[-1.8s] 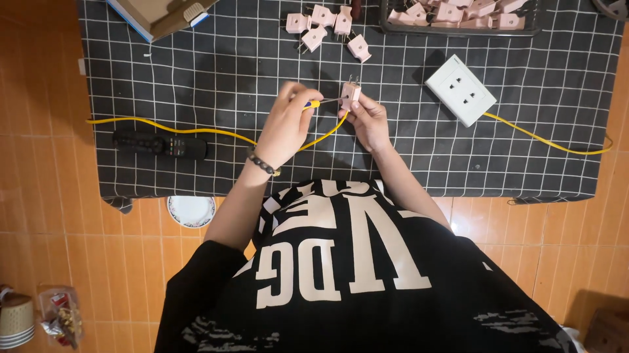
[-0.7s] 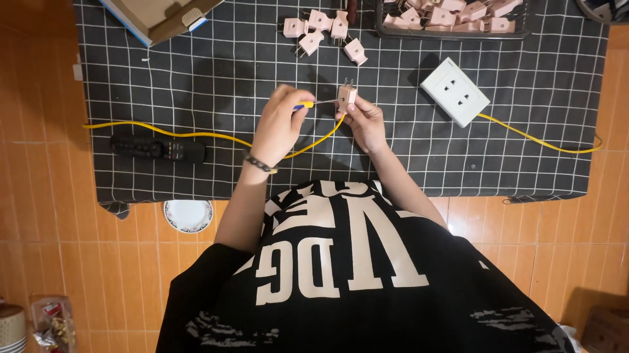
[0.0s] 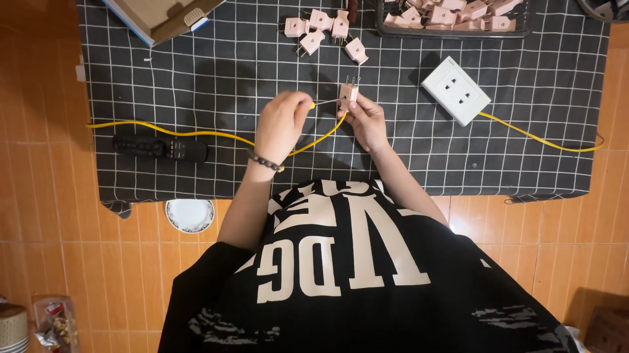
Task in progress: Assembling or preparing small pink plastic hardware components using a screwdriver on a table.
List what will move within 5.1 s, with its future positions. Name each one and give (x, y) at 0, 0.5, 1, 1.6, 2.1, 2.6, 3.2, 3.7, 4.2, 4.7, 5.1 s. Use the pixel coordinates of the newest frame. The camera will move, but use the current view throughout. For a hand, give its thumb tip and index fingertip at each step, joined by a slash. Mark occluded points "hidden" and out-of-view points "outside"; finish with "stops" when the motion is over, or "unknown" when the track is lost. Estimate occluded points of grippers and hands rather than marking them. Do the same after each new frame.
yellow-handled screwdriver: (312, 105) (311, 113) (331, 110) (313, 101) (326, 123) (325, 123) (316, 118) (308, 118) (308, 120) (316, 112) (312, 116)
pink plug casing half: (347, 96) (347, 97) (342, 103) (327, 91) (313, 92) stops
pink plug casing half: (354, 96) (351, 99) (348, 103) (349, 104) (348, 100) (378, 85) stops
metal plug prong: (355, 80) (354, 81) (355, 88) (357, 97) (355, 96) (357, 95) (350, 99) stops
metal plug prong: (347, 79) (346, 80) (348, 87) (351, 95) (349, 93) (351, 93) (344, 97) (343, 100) (342, 102) stops
left hand: (309, 105)/(309, 106) (328, 117)/(322, 102) (349, 114)/(337, 100) (331, 104)/(316, 102) (342, 128)/(332, 106) (340, 128)/(336, 108) (321, 126)/(324, 109) (312, 122)/(312, 109) (312, 123)/(316, 121) (312, 117)/(319, 113) (313, 106)/(310, 117)
right hand: (350, 103)/(351, 87) (350, 102)/(344, 90) (349, 104)/(343, 90) (354, 106)/(348, 92) (354, 104)/(353, 84) (368, 98)/(368, 87) (357, 97)/(351, 95) (357, 100)/(353, 100) (354, 102)/(351, 102) stops

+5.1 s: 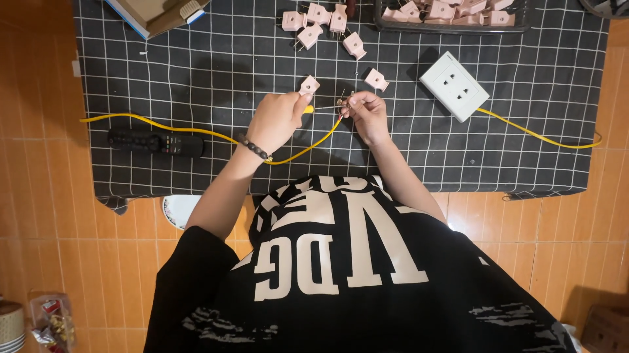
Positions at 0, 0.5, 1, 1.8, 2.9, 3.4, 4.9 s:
yellow-handled screwdriver: (309, 110) (308, 98) (308, 104) (309, 108) (261, 85) (273, 97) (273, 97)
metal plug prong: (349, 98) (352, 97) (350, 98) (350, 95) (346, 95) (346, 92) (396, 96)
left hand: (310, 100)/(306, 111) (309, 97)/(312, 94) (306, 101)/(309, 98) (306, 101)/(304, 110) (264, 90)/(260, 79) (308, 105)/(308, 93) (336, 120)/(341, 112)

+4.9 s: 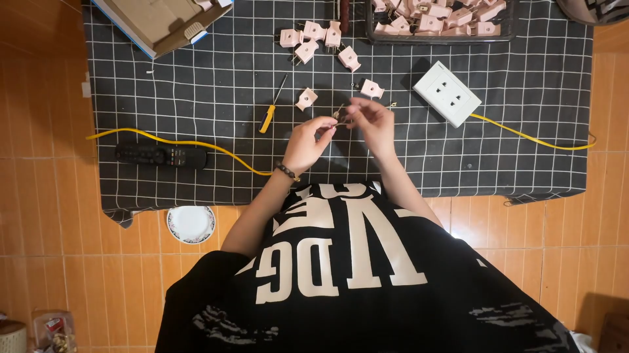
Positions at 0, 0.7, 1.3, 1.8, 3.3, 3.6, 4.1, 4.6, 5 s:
yellow-handled screwdriver: (271, 109) (271, 109) (271, 109) (270, 110) (299, 124) stops
left hand: (333, 130)/(337, 122) (334, 131)/(334, 121) (327, 129)/(328, 118) (266, 121)/(264, 106) (297, 129)/(302, 119) (300, 126)/(305, 118) (303, 122)/(306, 118) (302, 115)/(298, 122) (297, 116)/(298, 117)
right hand: (349, 106)/(351, 99) (347, 105)/(342, 107) (343, 109)/(338, 105) stops

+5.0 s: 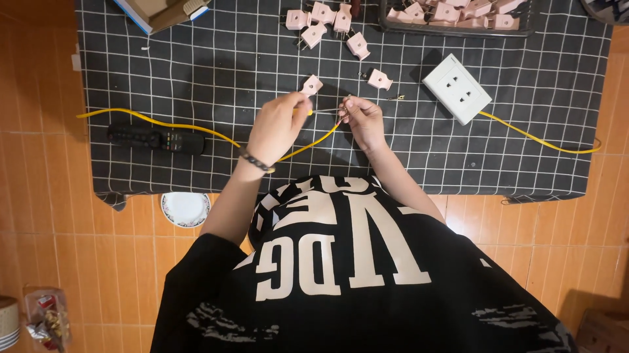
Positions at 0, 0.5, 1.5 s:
yellow-handled screwdriver: (309, 113) (304, 111) (258, 96)
left hand: (304, 105)/(304, 105) (300, 113)/(304, 107) (331, 127)/(330, 118)

